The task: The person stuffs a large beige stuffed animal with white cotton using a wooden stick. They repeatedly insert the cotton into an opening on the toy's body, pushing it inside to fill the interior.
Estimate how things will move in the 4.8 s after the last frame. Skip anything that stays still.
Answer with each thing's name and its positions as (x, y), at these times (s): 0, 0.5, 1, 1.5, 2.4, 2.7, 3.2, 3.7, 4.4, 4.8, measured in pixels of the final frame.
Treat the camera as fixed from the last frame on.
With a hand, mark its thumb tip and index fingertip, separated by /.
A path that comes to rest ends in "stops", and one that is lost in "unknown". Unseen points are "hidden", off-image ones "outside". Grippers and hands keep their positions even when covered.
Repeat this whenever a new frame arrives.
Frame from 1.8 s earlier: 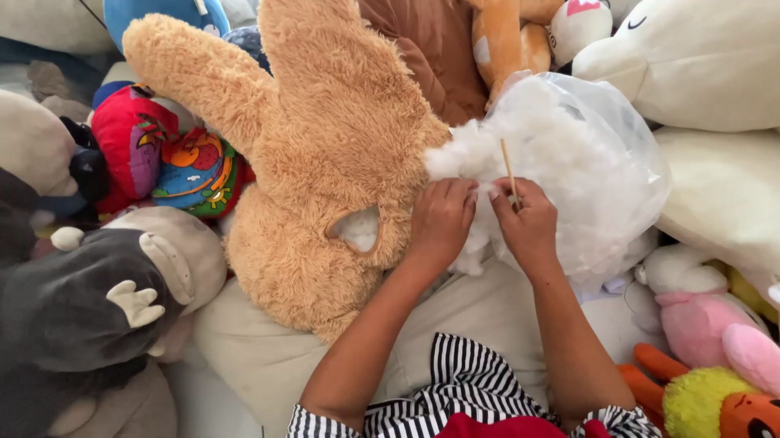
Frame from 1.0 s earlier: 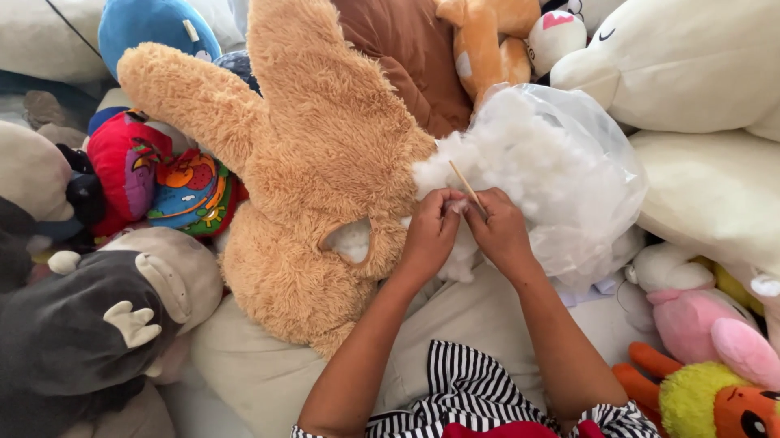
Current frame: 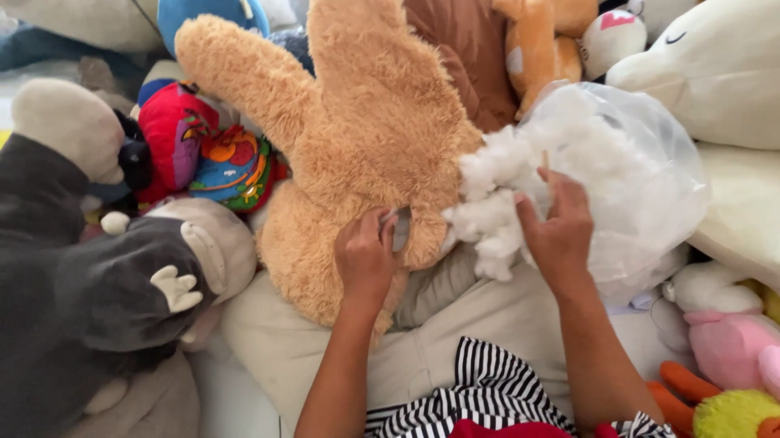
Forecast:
thin wooden stick: (550, 190) (504, 241) (417, 250) (427, 213) (421, 250) (408, 239) (408, 244) (406, 237) (416, 243) (421, 247)
left hand: (397, 218)/(386, 211) (380, 229)/(369, 222) (363, 222)/(363, 225) (367, 223)/(374, 215) (365, 222)/(369, 219) (368, 223)/(373, 218) (372, 219)/(374, 216) (372, 219)/(374, 220) (363, 221)/(370, 223) (367, 220)/(371, 226)
right hand: (520, 195)/(541, 171) (482, 237)/(463, 236) (399, 248)/(397, 243) (412, 206)/(406, 206) (400, 247)/(398, 239) (387, 235)/(391, 232) (387, 239)/(390, 236) (390, 230)/(391, 227) (402, 238)/(397, 237) (404, 241)/(399, 239)

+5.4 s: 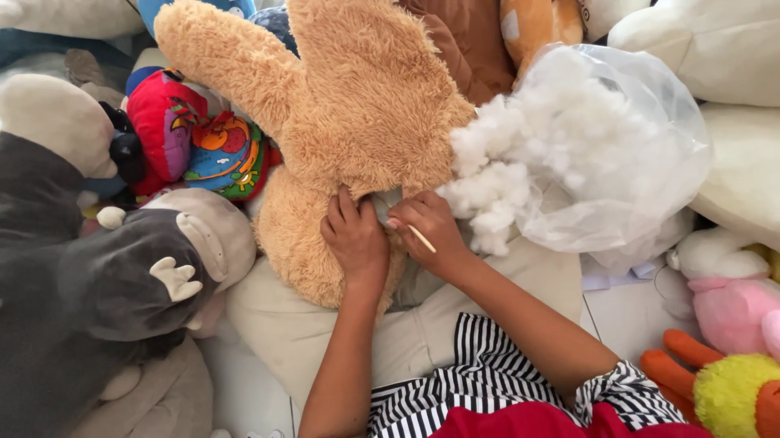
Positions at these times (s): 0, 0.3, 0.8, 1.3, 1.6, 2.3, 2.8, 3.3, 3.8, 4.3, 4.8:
thin wooden stick: (405, 221) (488, 215) (530, 177) (552, 174) (549, 175) (579, 175) (557, 174) (571, 173) (510, 176) (393, 200) (453, 223)
large beige stuffed animal: (360, 128) (362, 132) (358, 138) (358, 138) (358, 138) (358, 138) (358, 138) (358, 138) (358, 138) (359, 143) (353, 143)
small white cotton tuft: hidden hidden hidden hidden hidden hidden hidden hidden (469, 203) (353, 235) (353, 239)
left hand: (364, 205)/(366, 205) (368, 208)/(371, 206) (518, 203)/(511, 179) (528, 182)/(527, 168) (526, 179)/(522, 179) (522, 186)/(527, 183) (518, 189)/(521, 182) (539, 192)/(521, 159) (474, 205)/(472, 209) (349, 237)/(349, 224) (347, 240)/(348, 228)
right hand: (387, 217)/(389, 218) (475, 199)/(446, 200) (507, 179)/(514, 167) (531, 179)/(534, 170) (533, 177)/(532, 173) (551, 169)/(549, 161) (528, 183)/(528, 170) (543, 161)/(542, 163) (480, 179)/(479, 181) (378, 213)/(376, 186) (430, 229)/(409, 219)

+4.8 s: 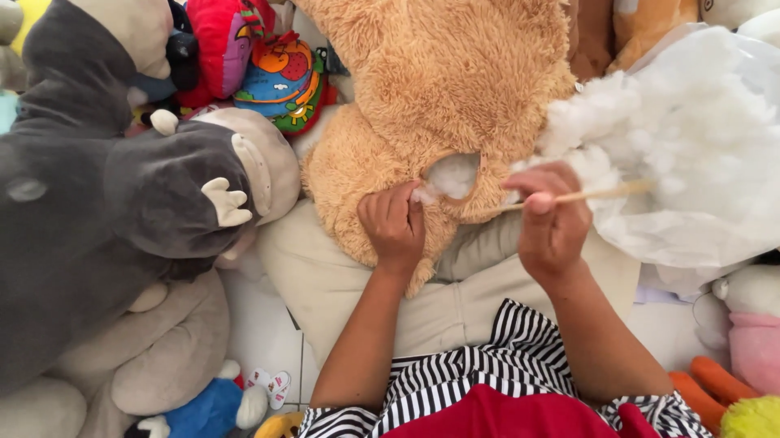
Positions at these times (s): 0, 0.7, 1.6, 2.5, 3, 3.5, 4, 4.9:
thin wooden stick: (563, 198) (479, 178) (512, 196) (574, 210) (485, 195) (475, 197) (474, 215) (505, 214)
small white cotton tuft: (422, 196) (400, 202) (406, 201) hidden hidden hidden hidden hidden
left hand: (417, 196)/(418, 183) (395, 199)/(405, 187) (401, 198)/(409, 188) (442, 183)/(423, 173) (443, 187)/(424, 169) (431, 184)/(430, 165) stops
right hand: (540, 199)/(503, 185) (463, 175)/(466, 175) (493, 189)/(481, 192) (577, 203)/(541, 198) (469, 187)/(463, 180) (461, 193)/(455, 183) (456, 211)/(451, 201) (485, 210)/(476, 198)

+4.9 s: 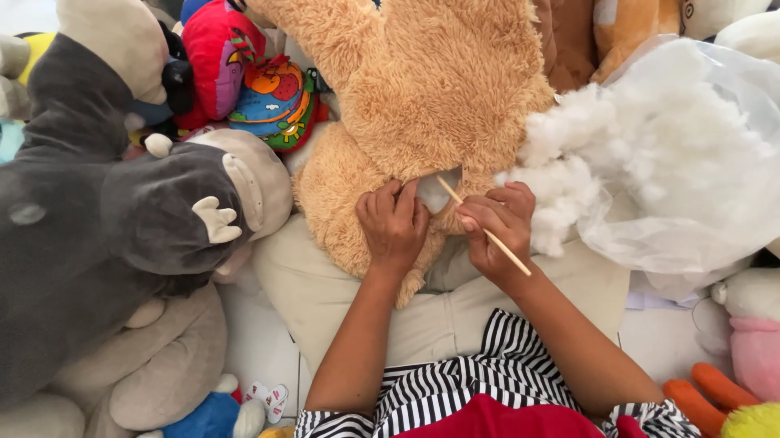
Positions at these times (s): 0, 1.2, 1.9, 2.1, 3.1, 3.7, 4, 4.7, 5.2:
thin wooden stick: (483, 225) (457, 225) (626, 206) (591, 221) (611, 239) (602, 235) (606, 240) (553, 213) (470, 179)
small white cotton tuft: hidden hidden hidden hidden (562, 231) (573, 229) (573, 231) (503, 209) (437, 192)
left hand: (412, 197)/(413, 182) (419, 198)/(415, 182) (490, 219)/(485, 206) (554, 241)/(549, 211) (567, 251)/(561, 205) (572, 231)/(565, 220) (565, 230)/(560, 223) (550, 259)/(535, 239) (413, 198)/(402, 184)
right hand: (462, 222)/(456, 210) (444, 218)/(439, 214) (605, 207)/(598, 206) (557, 227)/(569, 199) (574, 228)/(575, 219) (565, 233)/(576, 222) (575, 228)/(576, 226) (516, 208)/(513, 198) (446, 176)/(443, 173)

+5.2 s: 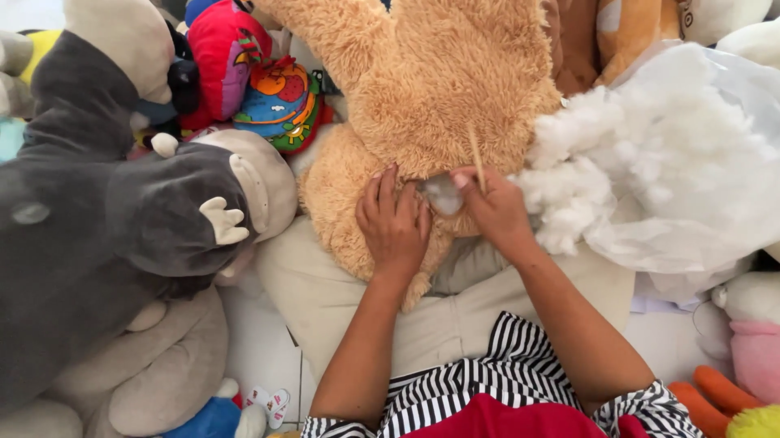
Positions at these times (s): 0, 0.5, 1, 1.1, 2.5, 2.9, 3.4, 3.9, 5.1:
thin wooden stick: (481, 180) (520, 208) (473, 204) (480, 205) (474, 216) (491, 215) (491, 215) (490, 215) (485, 221)
right hand: (458, 177)/(454, 174) (497, 195)/(485, 204) (455, 196)/(452, 193) (463, 192)/(459, 191) (455, 207)/(449, 203) (474, 202)/(460, 203) (476, 200)/(462, 204) (475, 201)/(464, 206) (470, 210)/(457, 210)

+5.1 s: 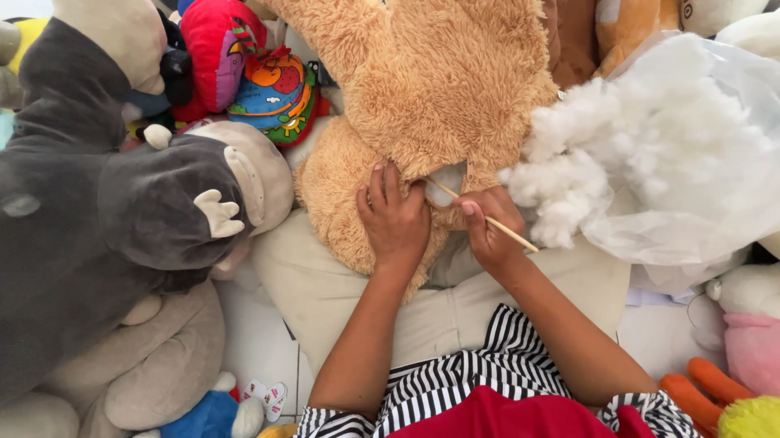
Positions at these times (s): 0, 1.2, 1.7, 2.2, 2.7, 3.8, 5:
thin wooden stick: (480, 214) (603, 247) (597, 249) (611, 258) (615, 264) (515, 223) (497, 216)
small white cotton tuft: hidden hidden (558, 239) (572, 239) (568, 255) hidden hidden
left hand: (419, 188)/(419, 188) (517, 242)/(517, 220) (542, 231)/(547, 210) (582, 240)/(574, 232) (569, 236)/(569, 235) (440, 193)/(417, 195) (427, 193)/(418, 177)
right hand: (465, 203)/(453, 203) (580, 236)/(580, 237) (568, 242)/(573, 234) (581, 237)/(580, 239) (582, 251)/(578, 255) (532, 190)/(488, 202) (481, 209)/(470, 198)

